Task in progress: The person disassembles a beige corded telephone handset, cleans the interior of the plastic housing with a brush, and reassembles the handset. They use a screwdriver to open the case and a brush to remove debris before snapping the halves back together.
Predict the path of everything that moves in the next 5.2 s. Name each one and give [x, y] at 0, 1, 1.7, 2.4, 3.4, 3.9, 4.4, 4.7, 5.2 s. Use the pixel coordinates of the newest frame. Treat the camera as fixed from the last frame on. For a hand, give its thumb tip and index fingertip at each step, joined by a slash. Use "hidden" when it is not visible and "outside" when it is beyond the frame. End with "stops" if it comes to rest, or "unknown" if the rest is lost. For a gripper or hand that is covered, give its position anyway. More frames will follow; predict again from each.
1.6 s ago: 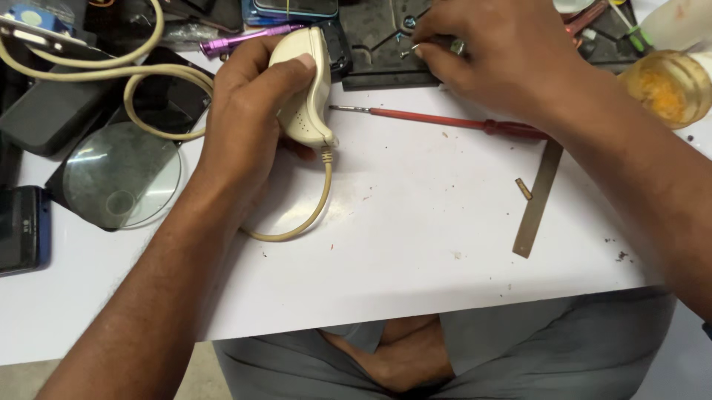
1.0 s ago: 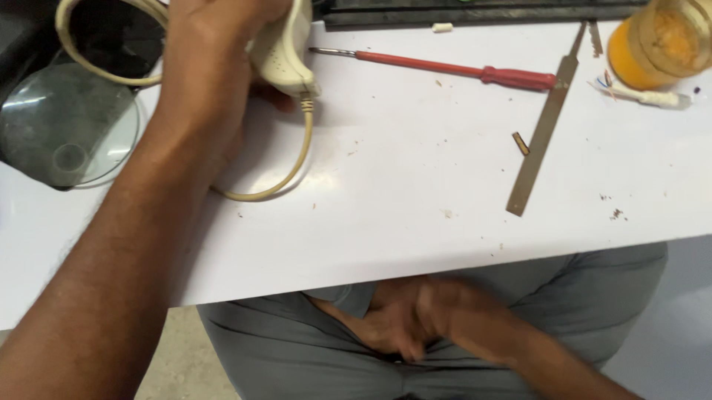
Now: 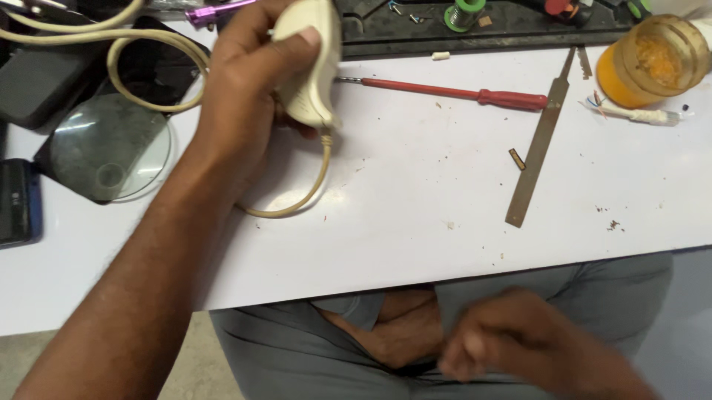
beige handset housing with green circuit board: [307, 76] [347, 137] [313, 79] [313, 87] [320, 63] [315, 66] [317, 70] [316, 82] [321, 69]
curved beige handset cover: [328, 69] [365, 113] [386, 141] [369, 112] [376, 129] stops
beige handset cord: [306, 200] [298, 229] [296, 218] [282, 228] [346, 167] [351, 183] [359, 163] [362, 200] [358, 174]
left hand: [307, 37]/[317, 19] [356, 100]/[360, 107] [271, 29]/[324, 53] [271, 14]/[346, 79] [352, 107]/outside [357, 134]/[317, 30] [363, 139]/[320, 35] [361, 143]/[322, 46] [357, 129]/[321, 37]
right hand: [459, 334]/[453, 350] [386, 101]/[383, 84] [394, 109]/[397, 85] [366, 157]/[375, 125] [388, 124]/[376, 122] [391, 120]/[381, 153] [387, 136]/[377, 121] [402, 119]/[392, 162] [404, 118]/[382, 144]

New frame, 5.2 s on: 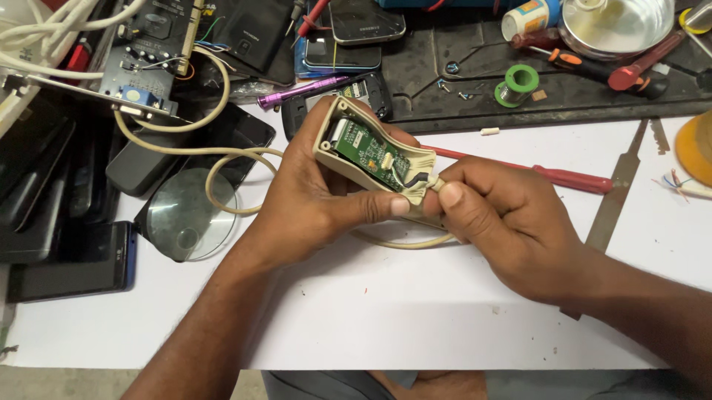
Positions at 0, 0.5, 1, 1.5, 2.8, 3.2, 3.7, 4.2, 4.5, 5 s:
beige handset housing with green circuit board: [373, 152] [375, 161] [385, 173] [395, 175] [401, 176] [401, 181] [403, 182] [404, 185] [399, 184] [354, 142]
beige handset cord: [406, 246] [406, 245] [434, 249] [439, 257] [418, 259] [428, 259] [428, 268] [429, 276] [424, 279] [410, 264]
left hand: [405, 209]/[374, 123] [405, 215]/[383, 135] [406, 229]/[398, 140] [411, 231]/[409, 132] [427, 224]/[411, 147] [431, 227]/[415, 154] [435, 233]/[418, 157] [434, 237]/[421, 161] [427, 235]/[413, 164] [376, 188]/[365, 113]
right hand: [454, 195]/[432, 216] [448, 211]/[438, 209] [467, 208]/[460, 202] [478, 195]/[464, 200] [450, 199]/[437, 183] [440, 212]/[439, 191] [443, 215]/[443, 203] [446, 214]/[448, 212] [442, 221]/[445, 218] [472, 174]/[467, 172]

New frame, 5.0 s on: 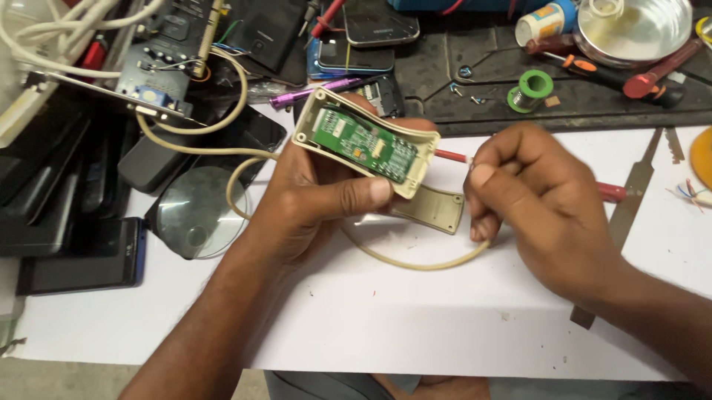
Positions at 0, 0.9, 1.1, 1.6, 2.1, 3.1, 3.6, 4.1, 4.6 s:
beige handset housing with green circuit board: [365, 142] [409, 171] [429, 177] [458, 166] [461, 170] [457, 181] [453, 188] [451, 189] [452, 181]
left hand: [386, 189]/[377, 114] [414, 217]/[414, 136] [436, 223]/[443, 153] [440, 211]/[427, 131] [445, 219]/[418, 139] [397, 176]/[423, 139] [410, 181]/[423, 153] [412, 199]/[425, 151] [427, 211]/[431, 153]
right hand: [483, 178]/[478, 176] [505, 183]/[490, 151] [460, 238]/[468, 158] [486, 208]/[493, 120] [486, 210]/[486, 135] [476, 218]/[496, 145] [470, 227]/[495, 151] [471, 229]/[496, 151] [479, 224]/[494, 151]

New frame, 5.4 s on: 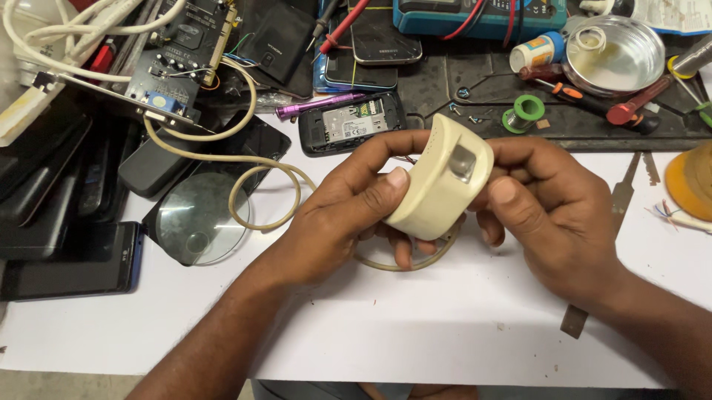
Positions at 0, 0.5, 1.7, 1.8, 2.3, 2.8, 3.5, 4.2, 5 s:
beige handset housing with green circuit board: [441, 180] [413, 213] [460, 236] [464, 239] [476, 238] [361, 138] [321, 112] [363, 135] [405, 137]
curved beige handset cover: [434, 227] [434, 227] [434, 227] [434, 227] [434, 227] [434, 227] [434, 227] [416, 199] [425, 209]
beige handset cord: [400, 268] [400, 268] [400, 268] [400, 268] [400, 268] [400, 268] [396, 259] [380, 289] [380, 289]
left hand: [400, 168]/[433, 143] [389, 173]/[415, 169] [459, 184]/[478, 158] [471, 193]/[494, 157] [477, 205]/[500, 199] [359, 98]/[374, 64] [373, 138]/[324, 35] [385, 171]/[349, 46] [455, 170]/[409, 67]
right hand: [499, 186]/[475, 155] [463, 218]/[444, 199] [394, 310]/[404, 135] [426, 269]/[430, 76] [475, 271]/[452, 88] [589, 44]/[568, 100] [442, 185]/[451, 183] [404, 259]/[394, 231] [445, 182]/[438, 170]

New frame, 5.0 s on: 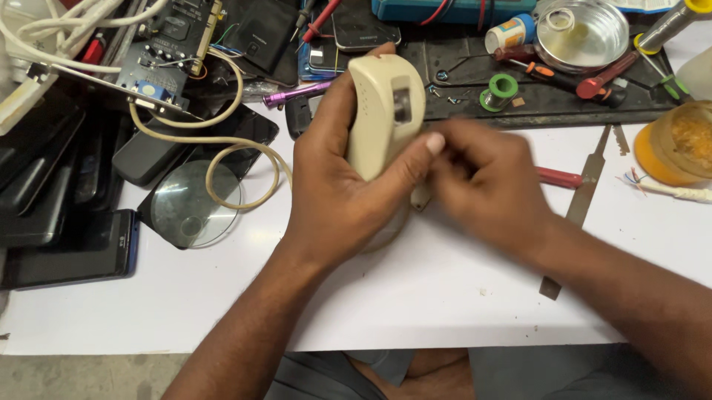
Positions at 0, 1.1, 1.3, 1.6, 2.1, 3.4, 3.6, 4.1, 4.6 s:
beige handset housing with green circuit board: [384, 114] [299, 109] [305, 112] [306, 116] [308, 120] [316, 120] stops
beige handset cord: [378, 246] [376, 226] [383, 219] [385, 215] [384, 212] [388, 275] [388, 282] [391, 282] [391, 270]
left hand: [432, 144]/[384, 46] [356, 117]/[322, 90] [367, 130]/[336, 91] [367, 139]/[344, 96] [375, 148]/[345, 91] [376, 152]/[356, 86] [378, 152]/[358, 85] [390, 149]/[358, 91] [390, 136]/[346, 93]
right hand: [428, 162]/[422, 151] [431, 162]/[439, 150] [440, 164]/[446, 153] [444, 177]/[450, 162] [446, 181]/[450, 166] [430, 165]/[413, 174] [429, 169]/[410, 181] [431, 165]/[421, 183] [430, 169]/[432, 170]

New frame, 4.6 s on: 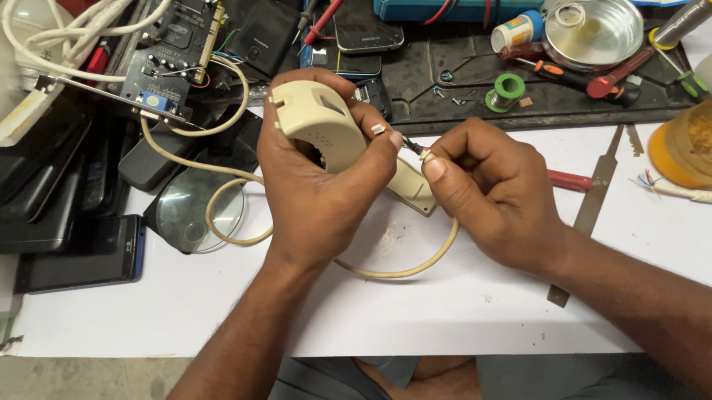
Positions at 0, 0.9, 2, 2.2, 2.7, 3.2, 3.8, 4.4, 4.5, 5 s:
beige handset housing with green circuit board: [320, 122] [325, 120] [310, 123] [306, 122] [309, 122] [321, 114] [303, 134] [336, 142] [351, 146] [390, 168]
curved beige handset cover: [409, 186] [409, 186] [409, 186] [409, 186] [409, 186] [409, 186] [393, 186] [464, 126] [466, 134] [458, 153]
beige handset cord: [395, 274] [393, 243] [388, 209] [388, 210] [387, 222] [378, 232] stops
left hand: [393, 139]/[348, 96] [394, 140]/[355, 91] [374, 146]/[343, 77] [369, 142]/[341, 81] [358, 123]/[336, 81] [302, 111]/[310, 77] [294, 80]/[311, 101] [285, 80]/[357, 95] [309, 81]/[377, 105] [440, 172]/[418, 150]
right hand: [435, 171]/[437, 172] [425, 179]/[432, 167] [423, 179]/[447, 173] [422, 177]/[445, 175] [423, 159]/[439, 152] [421, 180]/[403, 156] [413, 213]/[395, 147] [507, 85]/[508, 52] [528, 78]/[497, 58] [489, 104]/[484, 83]

